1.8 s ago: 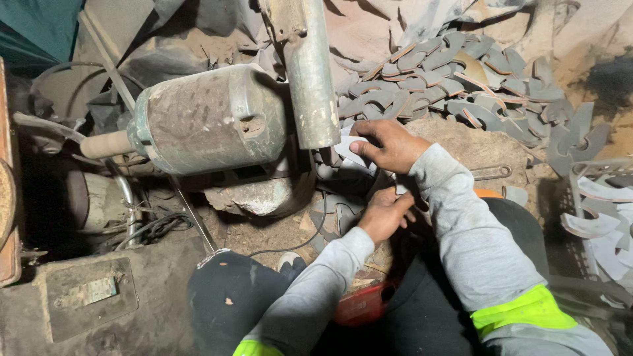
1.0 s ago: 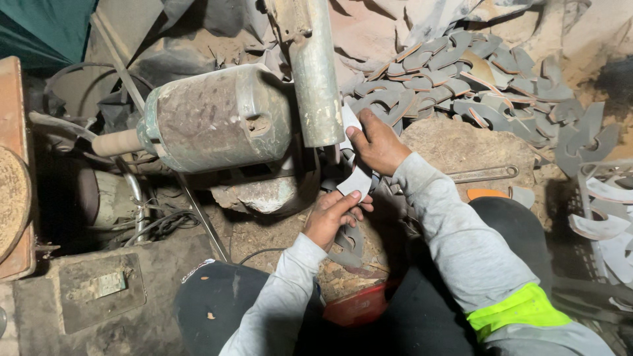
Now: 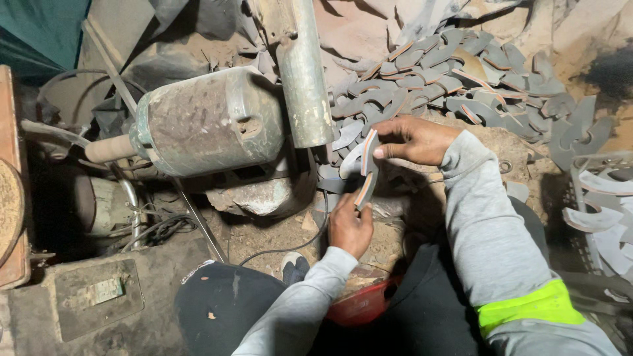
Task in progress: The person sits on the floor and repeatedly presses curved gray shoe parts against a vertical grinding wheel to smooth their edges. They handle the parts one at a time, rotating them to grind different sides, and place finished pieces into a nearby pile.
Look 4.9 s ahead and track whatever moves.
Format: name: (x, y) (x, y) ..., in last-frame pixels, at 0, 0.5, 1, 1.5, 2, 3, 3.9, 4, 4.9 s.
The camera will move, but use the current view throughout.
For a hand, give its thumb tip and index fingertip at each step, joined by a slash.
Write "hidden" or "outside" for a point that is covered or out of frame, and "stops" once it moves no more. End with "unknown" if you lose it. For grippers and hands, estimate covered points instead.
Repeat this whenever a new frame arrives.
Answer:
curved gray shoe part: (369, 168) (356, 161) (350, 166) (349, 169) (350, 171) (353, 181) (351, 173) (351, 168) (378, 174)
left hand: (367, 205)/(364, 188) (371, 200)/(361, 178) (378, 189)/(387, 189) (378, 192)/(389, 194) (381, 202)/(390, 198) (389, 214)/(396, 210) (374, 206)/(377, 191) (360, 203)/(360, 188) (370, 199)/(362, 183)
right hand: (375, 158)/(362, 150) (358, 137)/(358, 142) (343, 129)/(349, 134) (340, 131)/(350, 138) (345, 141)/(359, 150) (345, 159)/(363, 164) (347, 148)/(355, 153) (358, 148)/(351, 147) (369, 155)/(376, 153)

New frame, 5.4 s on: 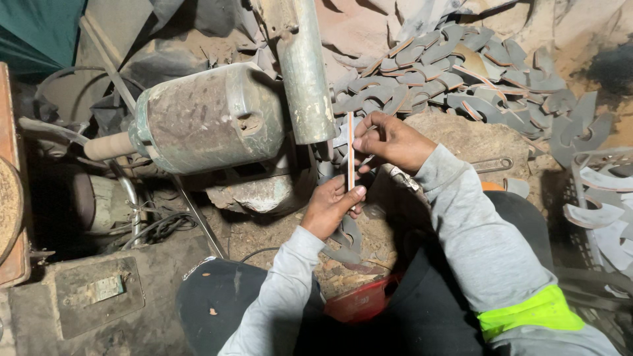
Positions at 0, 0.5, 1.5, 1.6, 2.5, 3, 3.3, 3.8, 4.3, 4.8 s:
curved gray shoe part: (350, 152) (347, 147) (346, 140) (344, 138) (355, 155) (349, 154) (345, 144) (345, 149) (351, 161) (344, 148)
left hand: (363, 191)/(367, 173) (355, 181)/(356, 169) (360, 165)/(371, 173) (358, 162)/(369, 169) (352, 195)/(343, 168) (365, 186)/(372, 182) (362, 174)/(372, 172) (370, 183)/(378, 178) (358, 196)/(354, 182) (352, 185)/(341, 165)
right hand: (358, 143)/(358, 137) (355, 140)/(356, 133) (342, 122)/(347, 107) (342, 119)/(347, 99) (363, 145)/(354, 125) (355, 140)/(364, 122) (345, 130)/(350, 108) (347, 136)/(349, 114) (358, 153)/(356, 133) (354, 155)/(353, 129)

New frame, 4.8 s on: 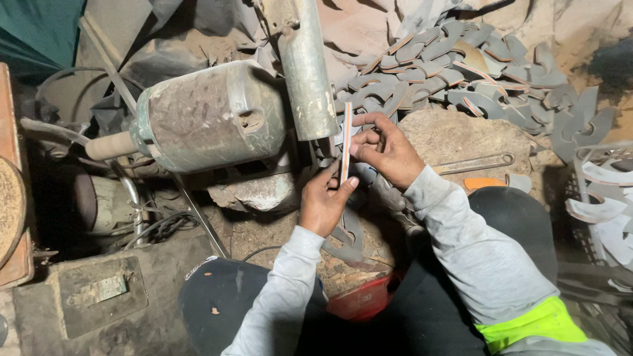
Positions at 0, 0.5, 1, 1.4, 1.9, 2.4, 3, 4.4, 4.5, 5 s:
curved gray shoe part: (346, 144) (340, 137) (337, 141) (345, 141) (336, 143) (335, 146) (338, 163) (336, 153) (336, 157) (350, 170)
left hand: (354, 182)/(343, 162) (352, 174)/(347, 165) (349, 173)/(346, 166) (350, 177)/(341, 170) (348, 172)/(340, 155) (347, 173)/(339, 159) (356, 203)/(347, 177) (349, 184)/(343, 166) (351, 193)/(343, 167) (355, 206)/(339, 178)
right hand: (356, 151)/(355, 125) (346, 147)/(345, 118) (343, 147)/(341, 119) (351, 152)/(350, 123) (342, 147)/(341, 117) (341, 146)/(339, 117) (352, 180)/(344, 152) (341, 157)/(341, 137) (342, 166)/(340, 146) (356, 189)/(350, 162)

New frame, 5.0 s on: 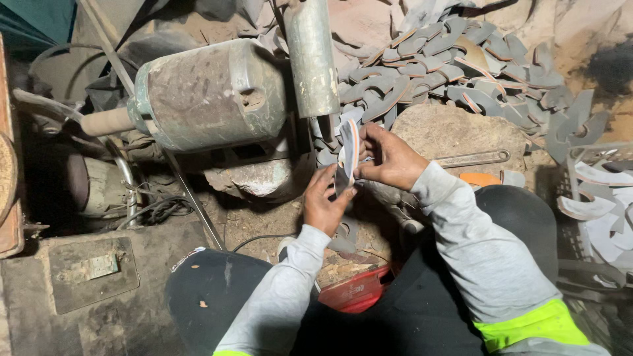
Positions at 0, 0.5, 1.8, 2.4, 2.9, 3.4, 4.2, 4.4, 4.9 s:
curved gray shoe part: (349, 155) (346, 169) (353, 163) (345, 145) (349, 165) (351, 146) (336, 139) stops
left hand: (352, 192)/(338, 163) (352, 203)/(337, 175) (358, 197)/(339, 170) (356, 186)/(343, 160) (358, 203)/(343, 177) (360, 179)/(341, 155) (340, 163)/(344, 144) (344, 166)/(341, 144) (340, 162)/(344, 148)
right hand: (354, 173)/(350, 146) (357, 183)/(350, 159) (362, 182)/(345, 150) (348, 157)/(348, 137) (358, 178)/(350, 151) (368, 134)/(373, 120) (340, 134)/(342, 114) (341, 136)/(343, 118) (340, 132)/(340, 112)

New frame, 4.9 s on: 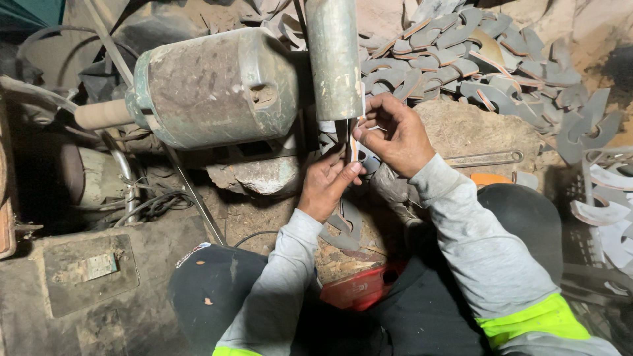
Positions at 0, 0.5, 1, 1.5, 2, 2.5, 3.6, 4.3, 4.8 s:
curved gray shoe part: (354, 136) (357, 140) (351, 141) (356, 154) (351, 143) (354, 163) (356, 153) (351, 158) (357, 144)
left hand: (356, 165)/(359, 150) (361, 173)/(345, 144) (355, 163)/(360, 153) (361, 189)/(351, 162) (356, 169)/(359, 148) (362, 200)/(353, 176) (362, 189)/(360, 169) (357, 186)/(363, 178) (366, 186)/(356, 158)
right hand: (357, 134)/(359, 112) (361, 145)/(364, 121) (356, 132)/(360, 110) (360, 161)/(362, 143) (355, 138)/(358, 119) (358, 172)/(358, 154) (359, 151)/(364, 136) (355, 151)/(361, 139) (364, 152)/(362, 123)

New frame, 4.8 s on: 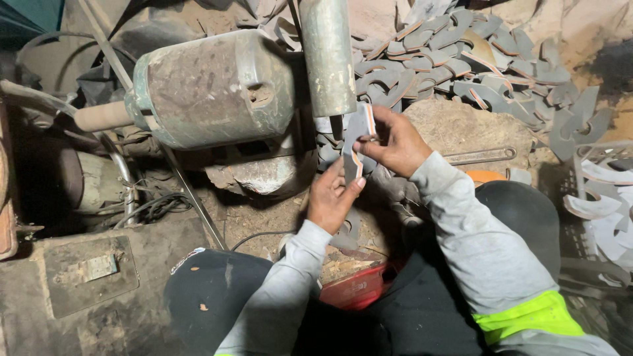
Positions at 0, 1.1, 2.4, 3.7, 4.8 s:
curved gray shoe part: (352, 141) (358, 147) (350, 160) hidden hidden
curved gray shoe part: (352, 220) (352, 220) (352, 220) (347, 207) (378, 166)
left hand: (362, 182)/(351, 155) (363, 186)/(338, 163) (358, 187)/(357, 165) (202, 340)/(187, 328) (368, 199)/(361, 184)
right hand: (359, 148)/(357, 120) (378, 158)/(369, 143) (353, 152)/(350, 134) (335, 246)/(344, 226) (377, 145)/(372, 145)

